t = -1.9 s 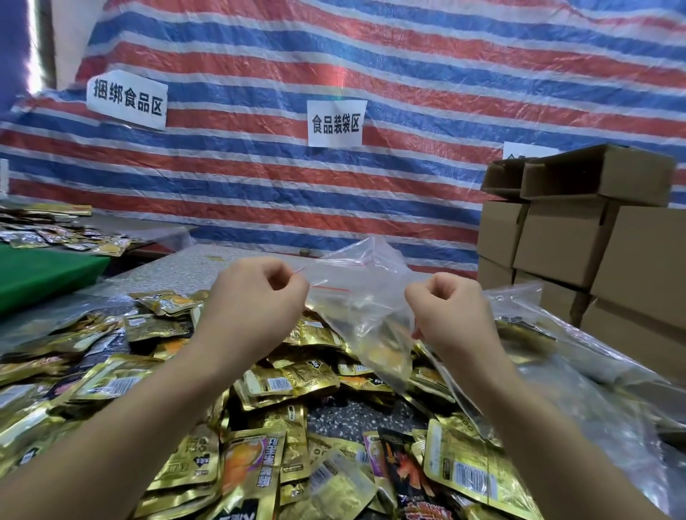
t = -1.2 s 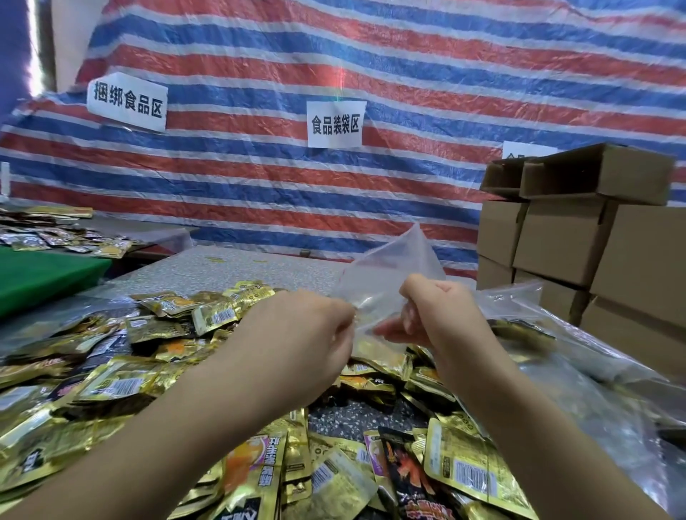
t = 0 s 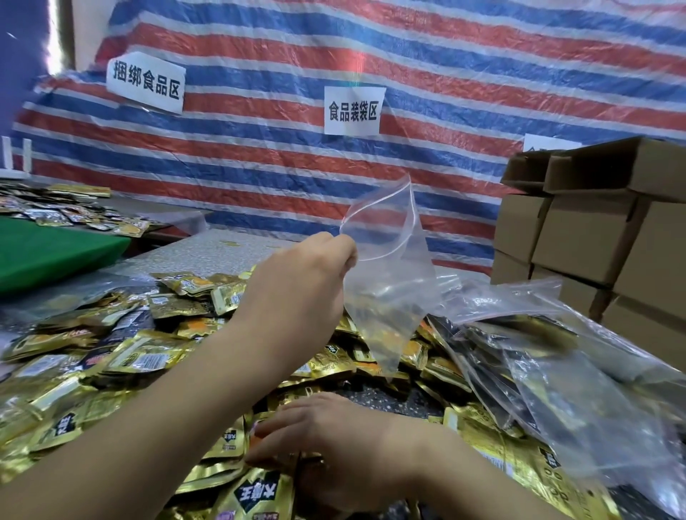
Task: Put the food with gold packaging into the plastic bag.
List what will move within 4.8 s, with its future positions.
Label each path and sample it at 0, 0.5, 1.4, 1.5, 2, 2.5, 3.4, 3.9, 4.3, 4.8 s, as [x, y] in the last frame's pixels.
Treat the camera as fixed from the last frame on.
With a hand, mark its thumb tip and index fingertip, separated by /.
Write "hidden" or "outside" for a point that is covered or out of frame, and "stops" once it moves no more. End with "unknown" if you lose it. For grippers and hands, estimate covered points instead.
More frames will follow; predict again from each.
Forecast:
transparent zip plastic bag: [386, 273] [379, 280] [408, 322] [406, 327] [388, 332] [386, 319] [374, 296] [385, 288] [393, 282] [403, 274]
bunch of gold snack packets: [259, 482] [274, 478] [494, 200] [455, 241] [439, 291] [365, 358] [333, 424] [330, 428] [327, 431] [324, 434]
left hand: [335, 260]/[350, 262] [344, 248]/[338, 267] [403, 295]/[377, 301] [397, 285]/[371, 291] [393, 271]/[372, 279] [374, 235]/[350, 252] [343, 212]/[328, 233] unknown
right hand: [302, 470]/[242, 439] [305, 454]/[259, 434] [477, 236]/[468, 206] [455, 266]/[437, 242] [442, 309]/[425, 303] [433, 258]/[427, 284] [332, 377]/[323, 379] unknown

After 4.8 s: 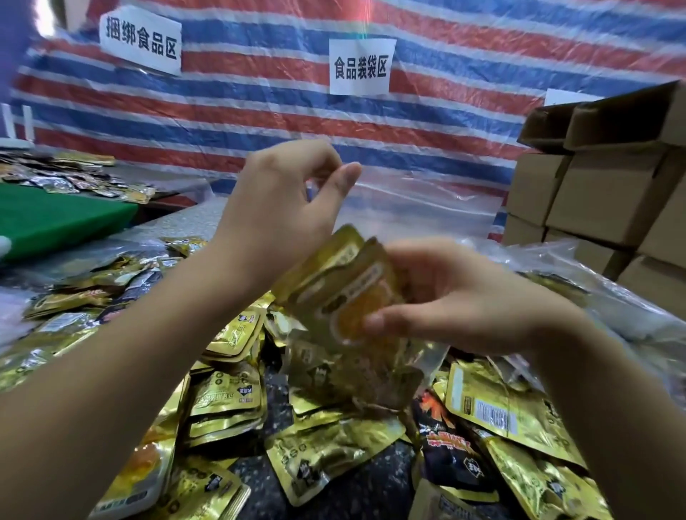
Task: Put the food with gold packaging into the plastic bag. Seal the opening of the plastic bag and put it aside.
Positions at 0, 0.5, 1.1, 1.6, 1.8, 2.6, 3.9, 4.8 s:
transparent zip plastic bag: [413, 225] [392, 293] [381, 317] [391, 295] [390, 288] [397, 294] [424, 330] [367, 280]
bunch of gold snack packets: [332, 377] [355, 370] [348, 392] [362, 391] [361, 375] [368, 389] [326, 383] [301, 372]
bunch of gold packets with orange picture: [348, 311] [564, 86] [439, 244] [382, 346] [388, 329] [396, 345] [371, 377] [339, 333]
left hand: [356, 165]/[337, 188] [385, 186]/[366, 213] [388, 189]/[364, 217] [376, 172]/[357, 203] [375, 152]/[359, 185] [410, 154]/[406, 174] [418, 173]/[424, 198] [360, 119]/[366, 152]
right hand: [368, 331]/[339, 297] [552, 118]/[570, 83] [445, 236]/[421, 218] [437, 196]/[432, 240] [432, 208]/[435, 210] [424, 197]/[426, 216] [414, 195]/[418, 219] [422, 197]/[428, 224]

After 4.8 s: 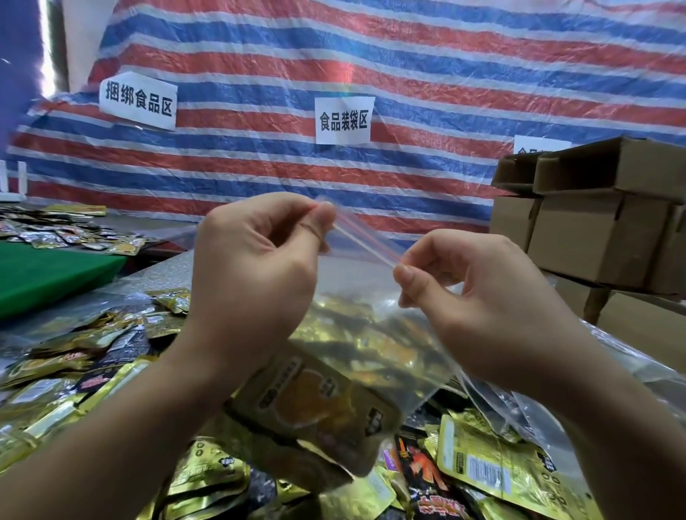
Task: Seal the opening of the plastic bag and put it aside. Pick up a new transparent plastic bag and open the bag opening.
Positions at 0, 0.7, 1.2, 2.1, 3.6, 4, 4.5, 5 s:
transparent zip plastic bag: [343, 348] [329, 312] [333, 326] [402, 288] hidden hidden hidden hidden
bunch of gold snack packets: [279, 450] [276, 418] [279, 425] hidden hidden hidden hidden hidden
bunch of gold packets with orange picture: [316, 405] [302, 370] [315, 383] hidden hidden hidden hidden hidden
transparent zip plastic bag: hidden hidden hidden outside outside outside [58, 309] [382, 363]
left hand: [330, 202]/[338, 228] [266, 170]/[285, 202] [312, 201]/[323, 220] [330, 244]/[326, 224] [218, 298]/[205, 327] outside [58, 318]/[80, 290] [379, 333]/[398, 289]
right hand: [392, 266]/[398, 291] [423, 269]/[438, 291] [373, 291]/[380, 218] [419, 278]/[413, 280] [340, 321]/[339, 338] [320, 327]/[317, 342] [330, 313]/[324, 337] [382, 286]/[354, 319]

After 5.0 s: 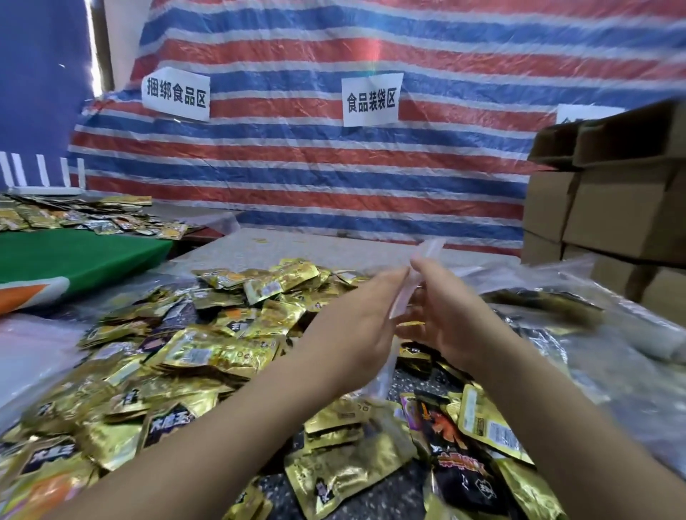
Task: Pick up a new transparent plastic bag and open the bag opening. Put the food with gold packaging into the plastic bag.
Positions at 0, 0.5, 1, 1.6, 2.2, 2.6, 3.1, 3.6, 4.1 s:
transparent zip plastic bag: [399, 316] [403, 324] [408, 309] [396, 332] [389, 298] [413, 332] [378, 279] [362, 273] [358, 266]
bunch of small gold snack packets: [338, 415] [338, 415] [338, 415] [338, 415] [338, 415] [338, 415] [338, 415] [326, 400] [351, 390]
left hand: [401, 302]/[420, 261] [404, 274]/[394, 280] [395, 289]/[380, 296] [393, 306]/[377, 315] [343, 261]/[345, 284] [453, 297]/[440, 252] [362, 247]/[347, 268] [363, 242]/[342, 259] [362, 244]/[344, 259]
right hand: [406, 260]/[379, 291] [397, 269]/[390, 276] [390, 283]/[379, 289] [386, 296]/[374, 306] [435, 271]/[439, 287] [419, 265]/[424, 286] [395, 246]/[406, 300] [309, 381]/[362, 404] [335, 390]/[355, 376]

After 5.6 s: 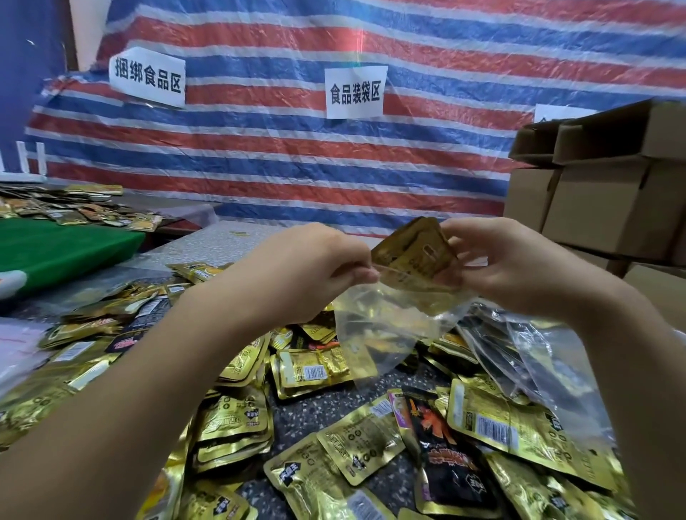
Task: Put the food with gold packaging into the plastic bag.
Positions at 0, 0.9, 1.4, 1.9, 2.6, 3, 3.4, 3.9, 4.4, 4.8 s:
transparent zip plastic bag: [391, 322] [387, 320] [397, 336] [401, 334] [401, 334] [385, 341] [376, 341] [369, 329] [372, 312] [382, 308]
bunch of small gold snack packets: [418, 263] [360, 403] [357, 431] [361, 425] [361, 404] [357, 399] [354, 400] [347, 393] [356, 403] [343, 386]
bunch of gold packets with orange picture: hidden outside outside outside [470, 195] [438, 234] [424, 266] [392, 324] [366, 365] [365, 361]
left hand: [380, 271]/[367, 277] [370, 230]/[352, 236] [386, 238]/[367, 241] [386, 246]/[364, 250] [392, 263]/[372, 271] [384, 253]/[370, 262] [378, 246]/[372, 240] [372, 225]/[374, 197] [356, 194]/[353, 195] [363, 177]/[366, 206]
right hand: [430, 280]/[410, 250] [426, 191]/[430, 209] unknown

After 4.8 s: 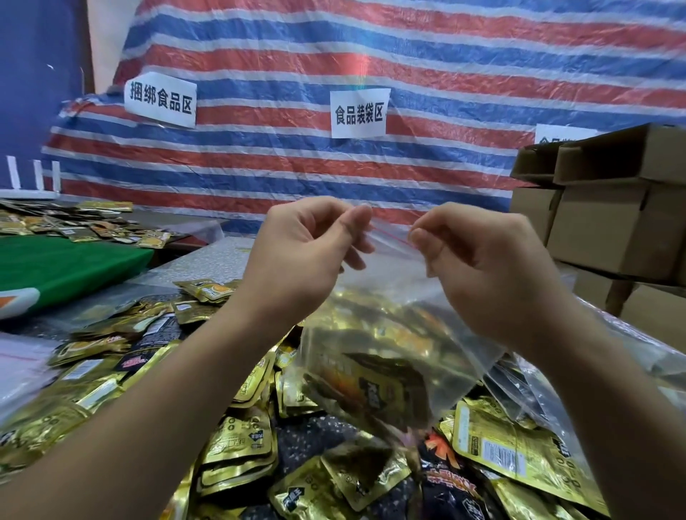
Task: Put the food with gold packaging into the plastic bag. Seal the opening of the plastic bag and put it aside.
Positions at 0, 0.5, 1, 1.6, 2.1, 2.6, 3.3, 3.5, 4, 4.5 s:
transparent zip plastic bag: [386, 332] [376, 346] [387, 356] [381, 362] [387, 364] [382, 354] [359, 309] [363, 305] [334, 285] [339, 299]
bunch of small gold snack packets: [348, 413] [349, 438] [360, 447] [359, 455] [365, 457] [358, 443] [336, 388] [340, 385] [300, 352] [327, 355]
bunch of gold packets with orange picture: [370, 386] [361, 404] [375, 416] [376, 421] [382, 423] [373, 409] [349, 355] [352, 349] [309, 321] [334, 320]
left hand: [368, 206]/[371, 232] [388, 216]/[387, 241] [392, 224]/[401, 246] [393, 229]/[396, 253] [392, 236]/[395, 257] [378, 223]/[384, 251] [330, 195]/[338, 216] [329, 196]/[339, 216] [326, 190]/[333, 209] [320, 207]/[321, 211]
right hand: [414, 231]/[409, 242] [398, 245]/[405, 269] [393, 239]/[396, 259] [392, 242]/[397, 259] [392, 246]/[396, 263] [388, 243]/[396, 265] [411, 251]/[418, 270] [418, 252]/[427, 272] [384, 226]/[414, 269] [344, 255]/[338, 270]

